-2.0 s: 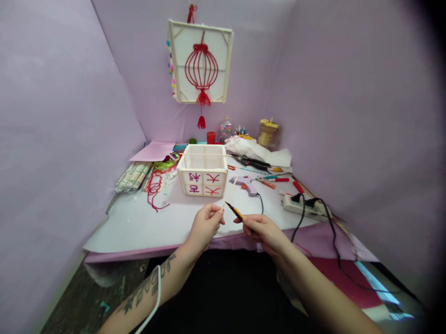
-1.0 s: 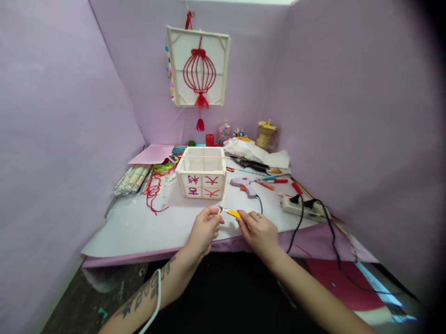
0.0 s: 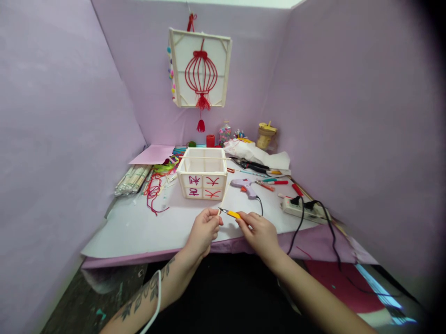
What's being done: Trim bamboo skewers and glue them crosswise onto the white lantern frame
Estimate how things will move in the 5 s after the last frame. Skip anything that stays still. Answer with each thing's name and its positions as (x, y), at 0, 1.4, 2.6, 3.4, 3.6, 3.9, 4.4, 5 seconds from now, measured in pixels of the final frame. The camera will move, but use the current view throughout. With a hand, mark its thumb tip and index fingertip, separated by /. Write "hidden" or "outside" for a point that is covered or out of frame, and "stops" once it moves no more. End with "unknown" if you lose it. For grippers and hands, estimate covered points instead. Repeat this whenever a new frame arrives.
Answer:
right hand: (239, 218)/(236, 214) (238, 220)/(234, 215) (237, 220)/(234, 215) (237, 219)/(234, 214) (237, 218)/(235, 213) (237, 219)/(235, 210) (233, 220)/(235, 234) (235, 218)/(233, 212)

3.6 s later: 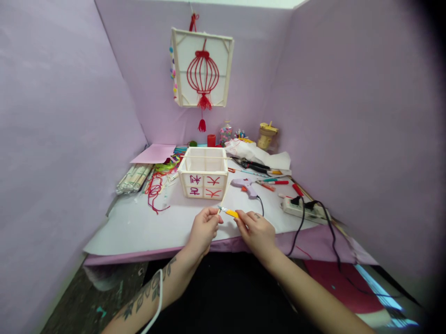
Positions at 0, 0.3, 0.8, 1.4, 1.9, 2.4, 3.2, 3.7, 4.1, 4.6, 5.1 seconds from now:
right hand: (237, 217)/(235, 212) (238, 218)/(236, 210) (234, 219)/(236, 233) (235, 217)/(234, 211) (234, 217)/(232, 230) (239, 216)/(236, 211) (236, 218)/(237, 231) (240, 218)/(239, 210) (245, 214)/(240, 226) (243, 218)/(238, 224) (244, 221)/(240, 215)

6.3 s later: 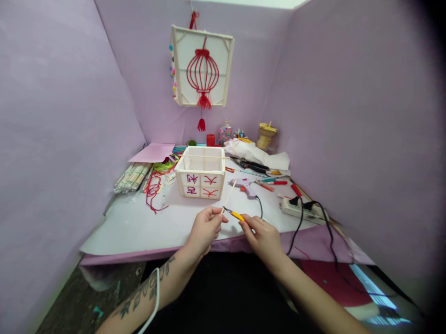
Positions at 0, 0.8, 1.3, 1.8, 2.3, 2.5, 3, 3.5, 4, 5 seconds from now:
right hand: (242, 221)/(239, 216) (242, 221)/(238, 217) (242, 219)/(237, 226) (244, 219)/(241, 211) (243, 218)/(241, 211) (241, 221)/(237, 217) (238, 220)/(234, 229) (243, 220)/(239, 215) (242, 219)/(238, 213) (242, 217)/(236, 225)

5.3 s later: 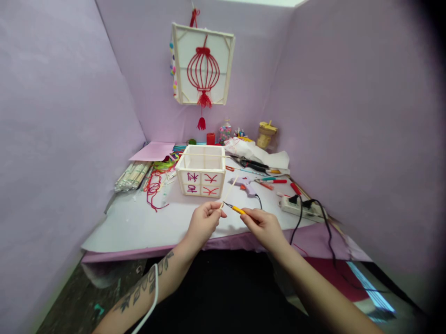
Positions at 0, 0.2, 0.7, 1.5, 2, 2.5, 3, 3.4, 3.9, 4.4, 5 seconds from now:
bamboo skewer: (229, 193) (228, 193) (233, 192) (209, 156) (199, 151) (196, 150) (200, 156) (201, 157) (201, 157) (202, 162) (203, 156)
left hand: (224, 210)/(222, 208) (223, 210)/(222, 207) (225, 211)/(225, 208) (195, 170)/(196, 169) (189, 159)/(192, 157) (183, 162)/(184, 161) (192, 168)/(194, 166) (197, 171)/(199, 170) (199, 173)/(201, 173) (190, 161)/(197, 157) (189, 167)/(205, 161)
right hand: (242, 216)/(237, 213) (242, 215)/(237, 211) (242, 218)/(235, 227) (233, 169)/(227, 167) (204, 149)/(202, 152) (205, 144)/(203, 149) (204, 149)/(204, 154) (203, 151)/(204, 157) (203, 153)/(201, 156) (203, 156)/(201, 157) (209, 143)/(202, 145)

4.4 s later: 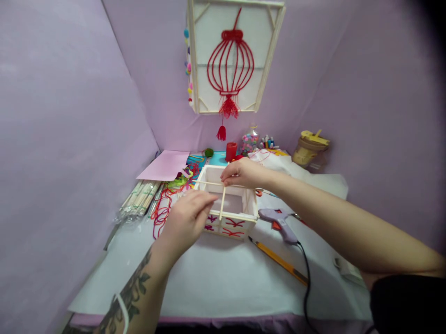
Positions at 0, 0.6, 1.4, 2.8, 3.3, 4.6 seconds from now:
bamboo skewer: (224, 195) (225, 189) (224, 190) (210, 191) (210, 191) (207, 194)
white lantern frame with red characters: (224, 202) (224, 202) (224, 202) (217, 207) stops
left hand: (207, 205)/(219, 199) (206, 206)/(229, 197) (204, 206)/(228, 194) (182, 185)/(188, 186) (183, 186)/(188, 181) (167, 183)/(180, 187)
right hand: (224, 184)/(222, 185) (233, 165)/(224, 167) (228, 162)/(230, 166) (241, 199)/(243, 184) (235, 184)/(234, 182) (219, 188)/(221, 195)

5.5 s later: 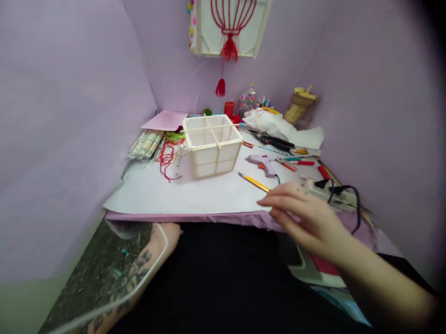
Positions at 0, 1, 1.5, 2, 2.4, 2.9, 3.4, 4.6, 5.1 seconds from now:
yellow utility knife: (258, 185) (250, 141) (245, 134) (245, 133) (245, 133) (245, 133) hidden hidden hidden
lilac hot glue gun: (263, 163) (263, 163) (263, 163) (264, 157) (272, 148) (268, 104) (238, 105) (227, 109) (228, 109)
right hand: (268, 203)/(253, 201) (251, 145)/(251, 141) (253, 126)/(251, 130) (261, 163)/(271, 160) (271, 154)/(279, 155) (254, 120)/(258, 128) (233, 116)/(235, 124) (220, 118)/(221, 122) (220, 118)/(223, 123)

